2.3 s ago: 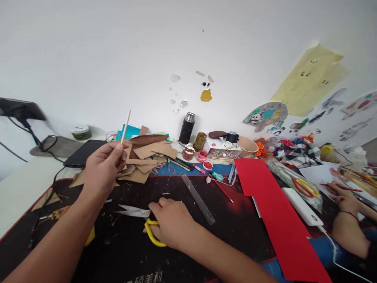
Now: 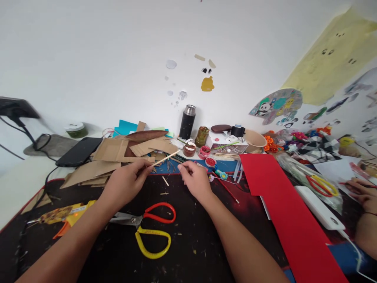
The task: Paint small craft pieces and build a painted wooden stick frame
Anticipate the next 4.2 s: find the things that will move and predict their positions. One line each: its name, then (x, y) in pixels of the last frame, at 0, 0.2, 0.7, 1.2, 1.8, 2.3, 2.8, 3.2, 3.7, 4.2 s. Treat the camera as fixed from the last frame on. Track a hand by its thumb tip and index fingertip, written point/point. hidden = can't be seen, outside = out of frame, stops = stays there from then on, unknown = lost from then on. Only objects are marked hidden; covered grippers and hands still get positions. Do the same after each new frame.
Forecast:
thin wooden stick: (165, 159) (167, 164) (167, 170) (168, 173) (167, 175) (168, 174) (169, 174) stops
left hand: (153, 167)/(152, 168) (151, 169)/(152, 169) (159, 172)/(158, 171) (164, 175)/(159, 177) (166, 175)/(159, 178) (167, 175)/(159, 179) (167, 175)/(158, 181) stops
right hand: (179, 165)/(178, 170) (185, 160)/(185, 159) (176, 169)/(174, 172) (171, 174)/(171, 175) (169, 175)/(170, 177) (170, 175)/(172, 178) (172, 176)/(173, 178) stops

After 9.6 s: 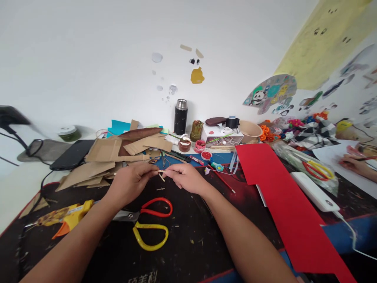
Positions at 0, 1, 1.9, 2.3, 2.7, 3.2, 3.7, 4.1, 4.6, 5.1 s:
thin wooden stick: (163, 171) (170, 161) (161, 161) (160, 160) (163, 163) (164, 166) (163, 164) (163, 166) stops
left hand: (157, 171)/(158, 173) (161, 164)/(163, 152) (152, 158)/(148, 166) (150, 156)/(146, 164) (156, 161)/(153, 167) (157, 167)/(152, 171) (154, 164)/(155, 161) (154, 166)/(152, 170) (157, 169)/(154, 172) (151, 163)/(158, 162)
right hand: (164, 172)/(162, 179) (170, 159)/(166, 168) (173, 156)/(169, 167) (177, 152)/(173, 164) (174, 155)/(175, 166) (172, 156)/(176, 167) (172, 155)/(172, 169) (173, 155)/(174, 171) stops

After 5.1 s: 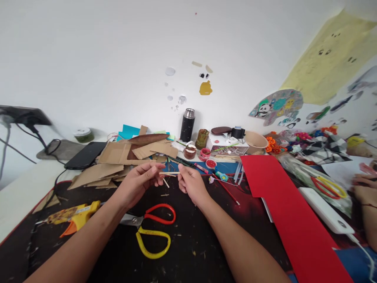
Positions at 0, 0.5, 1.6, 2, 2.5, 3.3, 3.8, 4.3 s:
thin wooden stick: (169, 173) (166, 165) (170, 170) (172, 173) (173, 175) stops
left hand: (160, 168)/(164, 168) (159, 165)/(156, 165) (165, 169)/(163, 170) (169, 178)/(168, 178) (171, 177)/(168, 183) (166, 181)/(164, 180) (170, 176)/(168, 171) (175, 181)/(172, 172)
right hand: (178, 162)/(180, 179) (188, 157)/(185, 169) (178, 165)/(180, 171) (178, 164)/(179, 171) (174, 166)/(178, 175) (176, 164)/(179, 175) (174, 165)/(178, 176) (172, 168)/(176, 178)

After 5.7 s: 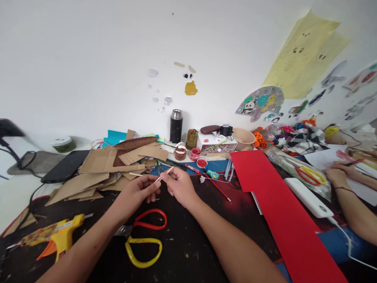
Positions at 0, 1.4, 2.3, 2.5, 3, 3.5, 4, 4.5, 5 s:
thin wooden stick: (165, 175) (158, 177) (159, 179) (158, 179) (162, 180) (161, 178) stops
left hand: (165, 181)/(162, 184) (159, 176)/(158, 177) (159, 177)/(158, 179) (159, 178)/(158, 173) (159, 177)/(156, 179) (156, 174)/(152, 176) (156, 176)/(155, 171) (153, 176)/(153, 175) (154, 176)/(152, 176)
right hand: (160, 172)/(164, 178) (157, 174)/(159, 181) (154, 178)/(157, 183) (155, 177)/(159, 182) (155, 179)/(158, 183) (159, 175)/(159, 178) stops

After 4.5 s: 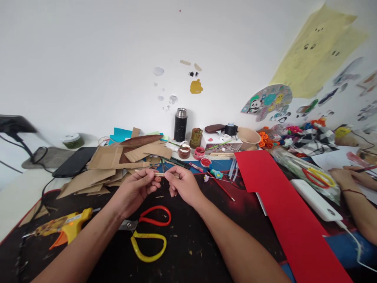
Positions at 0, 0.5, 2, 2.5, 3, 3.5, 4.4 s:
thin wooden stick: (163, 175) (163, 174) (163, 170) (168, 174) (169, 180) (163, 182) (146, 161)
short wooden stick piece: (159, 175) (158, 174) (156, 171) (163, 175) (160, 196) stops
left hand: (159, 174)/(158, 174) (159, 174)/(157, 174) (157, 170)/(153, 172) (163, 176)/(159, 178) (160, 182)/(158, 186) (158, 173)/(160, 182) (150, 167)/(148, 169)
right hand: (163, 173)/(167, 177) (162, 173)/(167, 177) (175, 162)/(171, 171) (167, 168)/(169, 174) (175, 161)/(175, 174) (168, 166)/(165, 177) (180, 158)/(174, 167)

